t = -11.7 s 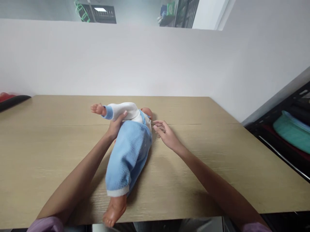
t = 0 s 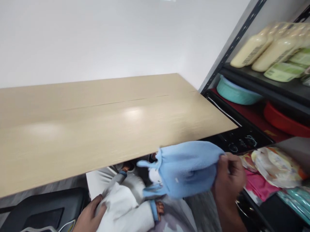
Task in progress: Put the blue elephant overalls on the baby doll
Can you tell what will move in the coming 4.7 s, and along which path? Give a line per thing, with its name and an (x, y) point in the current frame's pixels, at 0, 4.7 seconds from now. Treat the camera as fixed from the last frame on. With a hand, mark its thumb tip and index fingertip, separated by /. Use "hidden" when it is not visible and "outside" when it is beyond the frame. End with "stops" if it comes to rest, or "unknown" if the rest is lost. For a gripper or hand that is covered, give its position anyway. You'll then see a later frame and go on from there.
baby doll in white clothes: (122, 206) (129, 114)
left hand: (105, 204)/(104, 200) (116, 83)/(122, 89)
right hand: (214, 155)/(214, 159) (146, 106)/(149, 107)

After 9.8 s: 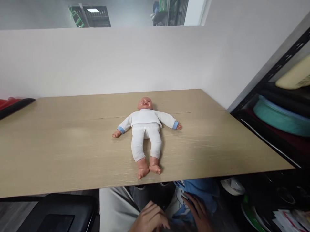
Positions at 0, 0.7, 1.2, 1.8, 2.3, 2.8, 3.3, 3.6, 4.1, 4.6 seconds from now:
blue elephant overalls: (199, 195) (183, 230) (164, 205) (145, 186) (134, 192) (156, 208) (153, 172) (151, 160) (149, 161) (153, 179)
right hand: (184, 220)/(180, 199) (192, 206)/(182, 204) (188, 190)/(177, 174) (158, 168)/(157, 158) (147, 193)/(145, 184) (147, 154)/(148, 172) (158, 185)/(154, 177) (145, 137)/(142, 139) (146, 153)/(142, 150) unknown

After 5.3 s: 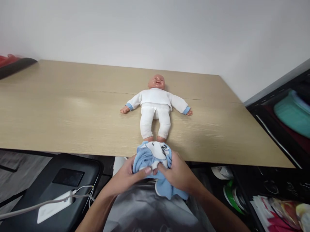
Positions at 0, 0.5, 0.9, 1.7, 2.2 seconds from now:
blue elephant overalls: (156, 165) (151, 157) (152, 156) (156, 148) (158, 137)
left hand: (152, 164)/(150, 161) (139, 151)/(141, 146) (140, 147)/(143, 141) (142, 137)/(144, 135) (137, 118)/(140, 121)
right hand: (155, 164)/(153, 156) (157, 157)/(152, 140) (155, 150)/(151, 136) (160, 140)/(153, 135) (161, 124)/(156, 124)

